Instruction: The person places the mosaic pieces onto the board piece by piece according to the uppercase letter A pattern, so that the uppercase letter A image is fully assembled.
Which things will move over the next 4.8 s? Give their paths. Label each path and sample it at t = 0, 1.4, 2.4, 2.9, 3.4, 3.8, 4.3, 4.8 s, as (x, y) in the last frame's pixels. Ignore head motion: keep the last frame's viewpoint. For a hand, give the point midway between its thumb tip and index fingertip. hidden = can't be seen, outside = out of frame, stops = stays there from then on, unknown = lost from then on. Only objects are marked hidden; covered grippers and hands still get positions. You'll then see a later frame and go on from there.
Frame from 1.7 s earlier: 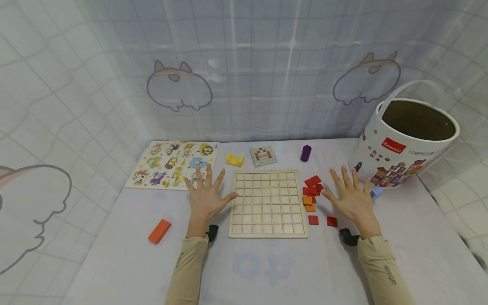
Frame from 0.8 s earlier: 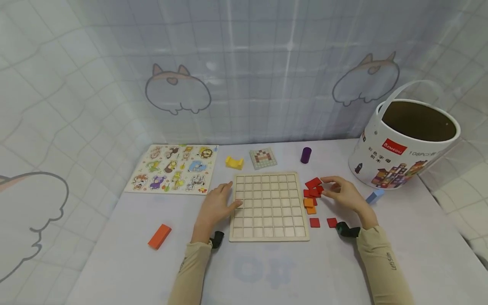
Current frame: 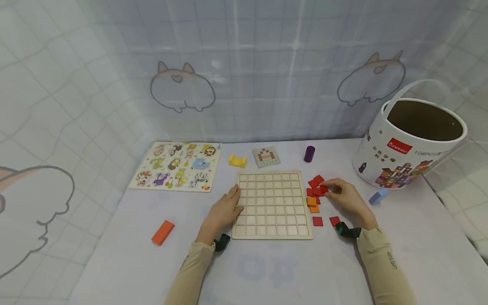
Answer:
red square tile: (323, 189) (280, 167) (269, 176) stops
right hand: (321, 191) (275, 169) (262, 177) (261, 178) (263, 176) (277, 169) (298, 165) (316, 173)

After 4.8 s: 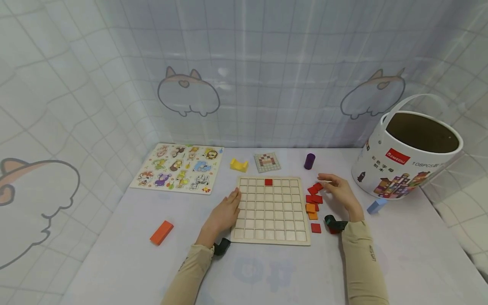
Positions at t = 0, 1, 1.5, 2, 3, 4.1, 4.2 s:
red square tile: (318, 186) (318, 183) (319, 182) (318, 176) (283, 170) (261, 184) (261, 184)
right hand: (315, 179) (314, 184) (315, 182) (314, 174) (279, 169) (254, 183) (253, 185)

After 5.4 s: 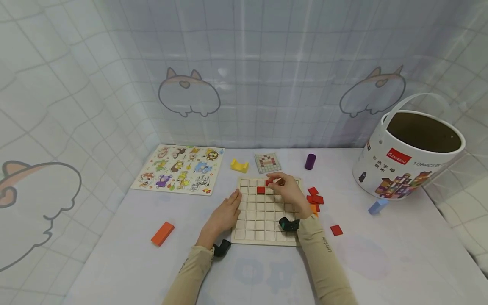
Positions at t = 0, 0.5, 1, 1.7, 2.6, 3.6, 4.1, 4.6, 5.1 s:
red square tile: (316, 199) (316, 199) (316, 199) (316, 198) (316, 197) (295, 177) (279, 184) (278, 189) (278, 190)
right hand: (262, 181) (298, 173) (317, 180) (312, 197) (312, 198) (290, 179) (275, 186) (272, 190) (272, 190)

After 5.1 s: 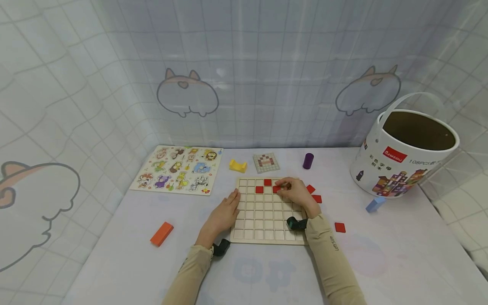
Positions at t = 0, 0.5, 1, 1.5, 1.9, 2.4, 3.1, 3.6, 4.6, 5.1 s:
red square tile: (310, 189) (310, 189) (310, 189) (309, 189) (308, 186) (308, 186) (295, 178) (273, 179) (250, 195) (250, 197)
right hand: (270, 190) (283, 181) (310, 182) (306, 189) (304, 187) (305, 187) (290, 179) (268, 179) (244, 195) (243, 197)

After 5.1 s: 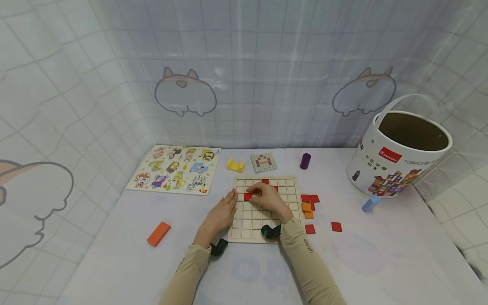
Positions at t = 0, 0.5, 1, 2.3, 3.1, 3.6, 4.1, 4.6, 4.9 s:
red square tile: (336, 226) (336, 226) hidden (336, 226) (325, 201) (297, 182) (269, 181) (252, 196) (246, 202)
right hand: (241, 197) (251, 189) (283, 180) (331, 227) (322, 205) (295, 186) (266, 184) (247, 199) (242, 205)

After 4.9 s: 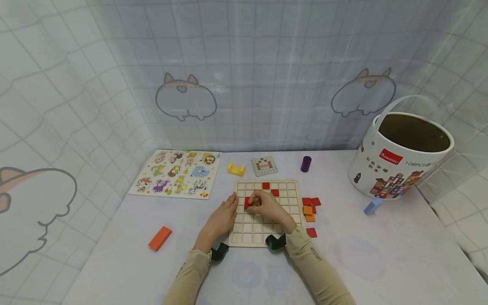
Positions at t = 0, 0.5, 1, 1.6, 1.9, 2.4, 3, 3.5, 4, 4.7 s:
red square tile: (311, 232) (311, 232) (311, 232) (311, 232) (311, 232) (311, 232) (311, 232) (311, 231) (308, 220) (263, 197)
right hand: (242, 208) (242, 211) (243, 206) (288, 183) (306, 187) (314, 205) (309, 232) (308, 234) (305, 222) (260, 199)

